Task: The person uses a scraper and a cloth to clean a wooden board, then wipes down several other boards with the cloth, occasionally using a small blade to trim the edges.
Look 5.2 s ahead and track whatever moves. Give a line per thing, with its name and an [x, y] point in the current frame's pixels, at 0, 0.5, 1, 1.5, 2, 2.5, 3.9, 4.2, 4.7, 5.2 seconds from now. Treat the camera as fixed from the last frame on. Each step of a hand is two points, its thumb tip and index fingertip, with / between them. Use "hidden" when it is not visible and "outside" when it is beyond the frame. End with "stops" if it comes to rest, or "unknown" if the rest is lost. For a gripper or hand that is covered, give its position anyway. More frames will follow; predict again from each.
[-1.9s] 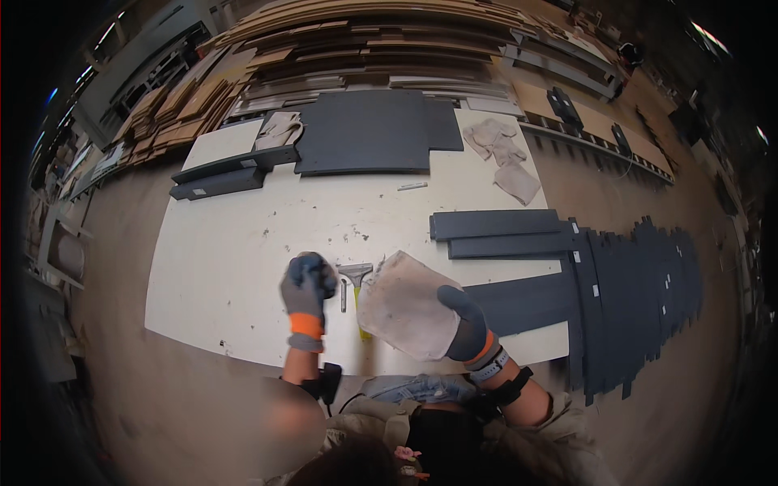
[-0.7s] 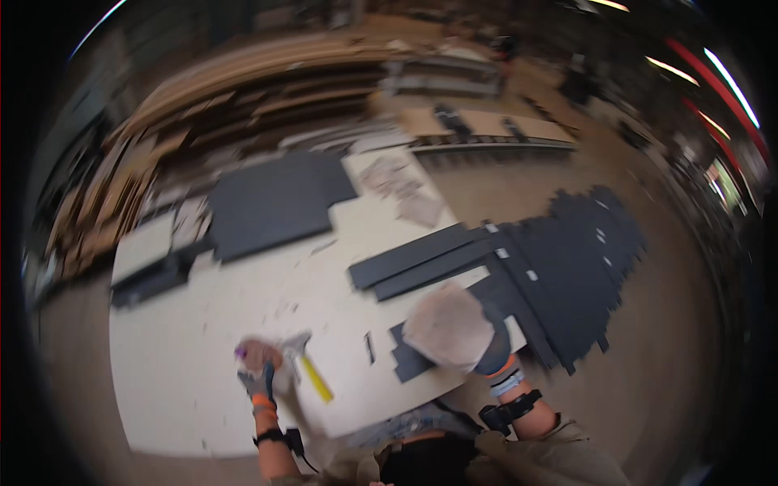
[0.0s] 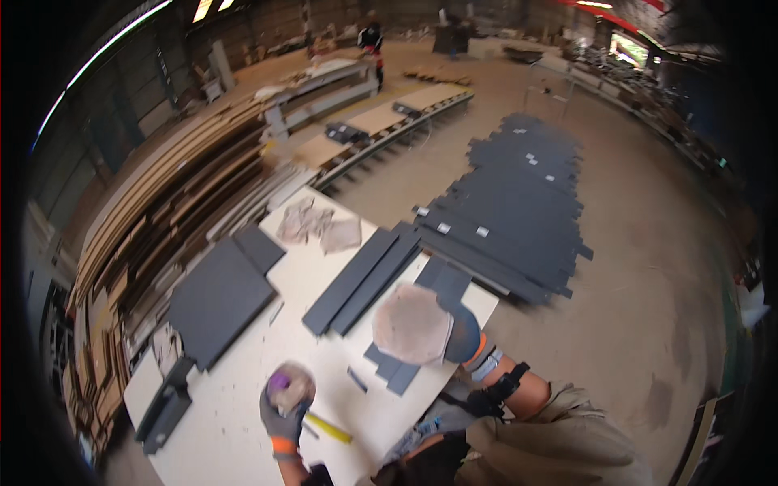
folded beige cloth: [411, 323] [402, 357] [401, 361] [399, 350] [378, 353] [468, 322] [406, 327] [435, 276] [443, 262] [436, 305]
plastic bottle with purple cap: [289, 388] [347, 392] [359, 401] [339, 395] [312, 423] [284, 482] hidden hidden [288, 465] [288, 465]
left hand: [309, 401]/[275, 379] [350, 416]/[322, 387] [357, 429]/[325, 403] [339, 422]/[306, 399] [328, 435]/[294, 427] [288, 471]/[286, 479] [427, 382]/[389, 356] stops
right hand: [442, 296]/[408, 293] [426, 330]/[384, 330] [423, 330]/[380, 335] [422, 315]/[380, 329] [403, 314]/[373, 335] [495, 288]/[467, 296] [404, 337]/[401, 321] [422, 306]/[421, 293] [429, 280]/[430, 261] [426, 330]/[423, 311]

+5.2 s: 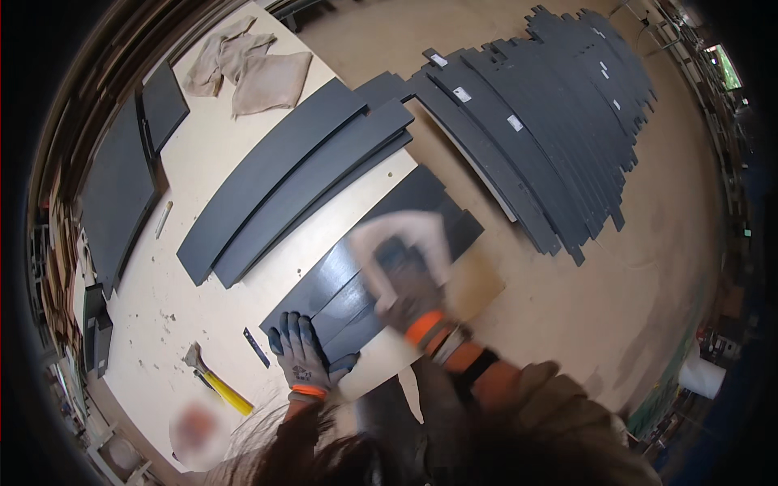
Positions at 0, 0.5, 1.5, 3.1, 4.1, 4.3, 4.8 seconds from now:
folded beige cloth: [401, 249] [433, 210] [435, 248] [386, 291] [384, 293] [480, 230] [441, 217]
left hand: [353, 360]/[301, 317] [353, 359]/[302, 316] [347, 358]/[299, 318] [292, 382]/[299, 364] [329, 354]/[297, 330] [330, 352]/[299, 328] [321, 358]/[293, 333]
right hand: [372, 291]/[377, 254] [397, 251]/[405, 220] [403, 289]/[413, 247] [374, 325]/[379, 285] [373, 331]/[384, 293] [446, 247]/[469, 217] [409, 247]/[426, 210]

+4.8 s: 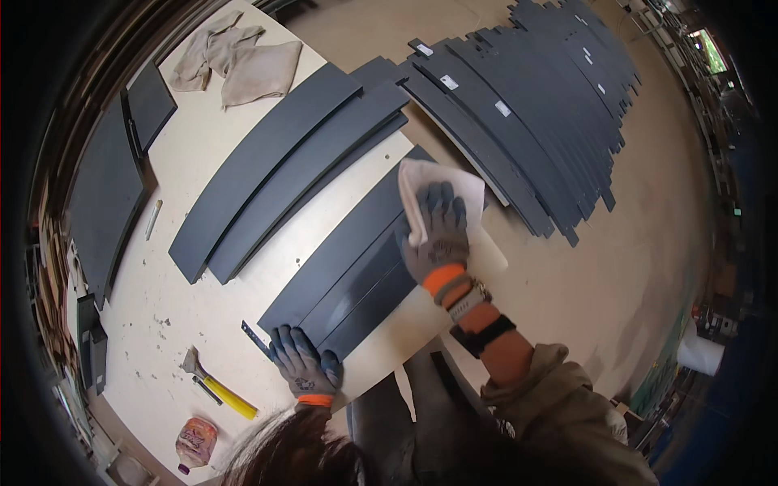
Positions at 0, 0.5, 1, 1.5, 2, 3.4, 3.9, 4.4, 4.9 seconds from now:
folded beige cloth: [440, 197] [423, 150] [332, 296] [339, 318] [375, 290] [297, 414] [247, 436] [241, 438] [241, 438]
yellow-handled scraper: [214, 383] [214, 383] [214, 383] [214, 383] [214, 383] [214, 383] [214, 383] [219, 362] [326, 245]
left hand: [323, 353]/[293, 328] [322, 355]/[293, 334] [330, 348]/[295, 329] [331, 352]/[300, 332] [328, 349]/[299, 328] [255, 409]/[272, 384] [244, 443]/[242, 434] [279, 425]/[265, 418] [341, 328]/[303, 296]
right hand: [409, 229]/[425, 191] [403, 187]/[412, 139] [339, 343]/[321, 312] [349, 367]/[325, 334] [366, 335]/[360, 296] [283, 384]/[278, 394] [238, 398]/[260, 376] [231, 371]/[239, 351] [343, 274]/[358, 249]

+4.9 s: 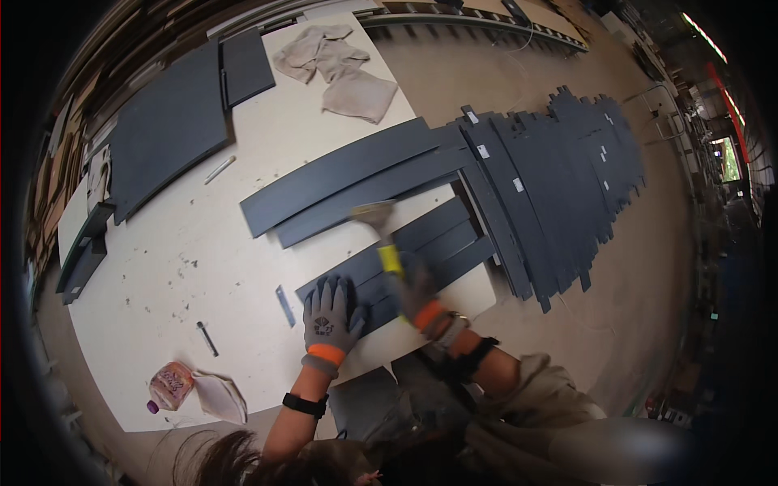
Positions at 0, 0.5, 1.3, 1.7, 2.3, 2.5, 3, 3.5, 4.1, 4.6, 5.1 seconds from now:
yellow-handled scraper: [387, 247] [486, 187] [523, 255] [491, 281] [481, 279] [479, 276] [503, 218] [498, 235] [492, 238] [440, 271] [373, 306]
narrow dark gray board: [374, 256] [383, 247] [404, 283] [404, 285] [399, 285] [399, 284] [400, 282] [391, 294] [385, 299] [389, 289] [389, 289]
left hand: [363, 316]/[339, 282] [357, 277]/[333, 239] [395, 319]/[361, 280] [412, 304]/[390, 258] [413, 305]/[389, 261] [418, 297]/[389, 260] [421, 297]/[394, 257] [330, 336]/[291, 339] [332, 333]/[283, 341] [348, 323]/[293, 337] [307, 340]/[309, 327]
right hand: [385, 273]/[398, 259] [479, 203]/[477, 199] [523, 279]/[522, 265] [492, 309]/[497, 287] [480, 303]/[484, 296] [479, 299]/[484, 293] [512, 240]/[509, 222] [518, 245]/[513, 228] [513, 247]/[508, 230] [465, 275]/[460, 256] [405, 302]/[400, 283]

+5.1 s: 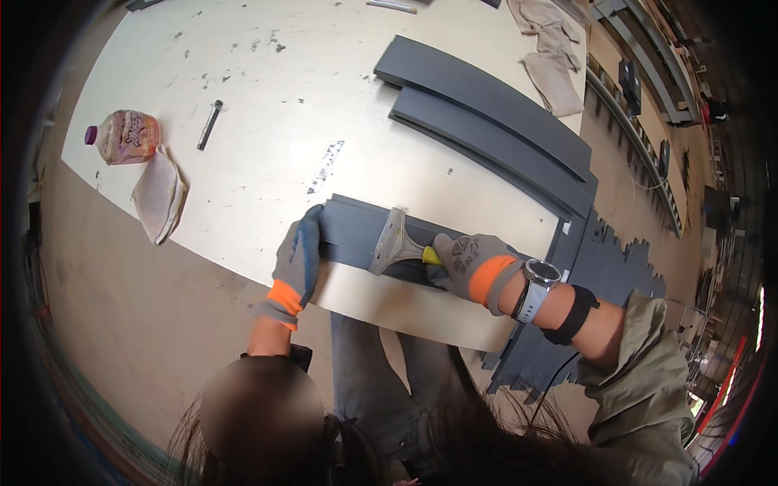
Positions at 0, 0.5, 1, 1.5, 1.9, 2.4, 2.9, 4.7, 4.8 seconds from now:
yellow-handled scraper: [419, 252] [362, 236] [561, 290] [543, 297] [545, 295] [536, 289] [549, 300] [525, 295] [520, 293]
left hand: [308, 222]/[318, 213] [314, 226]/[321, 211] [338, 219]/[305, 200] [315, 207]/[276, 194] [299, 210]/[270, 194] [305, 211]/[272, 196] [303, 210]/[272, 196] [309, 207]/[277, 193] [311, 207]/[278, 193]
right hand: [443, 278]/[453, 256] [379, 260]/[392, 236] [560, 317]/[572, 286] [558, 323]/[552, 296] [564, 317]/[554, 295] [555, 308]/[543, 290] [568, 319]/[554, 301] [542, 315]/[532, 297] [540, 315]/[530, 297]

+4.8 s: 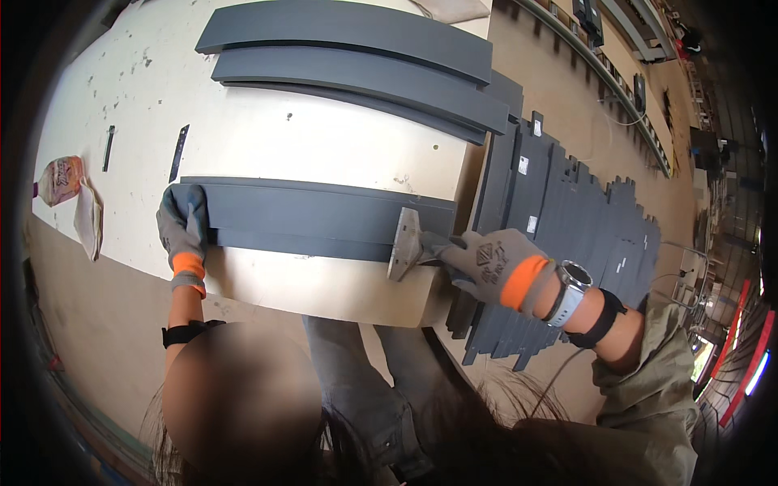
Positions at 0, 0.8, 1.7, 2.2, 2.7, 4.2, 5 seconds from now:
yellow-handled scraper: [430, 249] [389, 245] [215, 174] [497, 266] [467, 256] [430, 238] [393, 229]
left hand: [194, 194]/[172, 189] [202, 195]/[177, 183] [154, 199]/[191, 190] [217, 197]/[176, 184] [193, 196]/[174, 187] [202, 200]/[173, 188] [206, 211]/[176, 192]
right hand: [462, 276]/[448, 252] [416, 275]/[401, 245] [242, 204]/[226, 168] [508, 293]/[506, 256] [490, 292]/[481, 261] [457, 265]/[441, 237] [421, 258]/[406, 221]

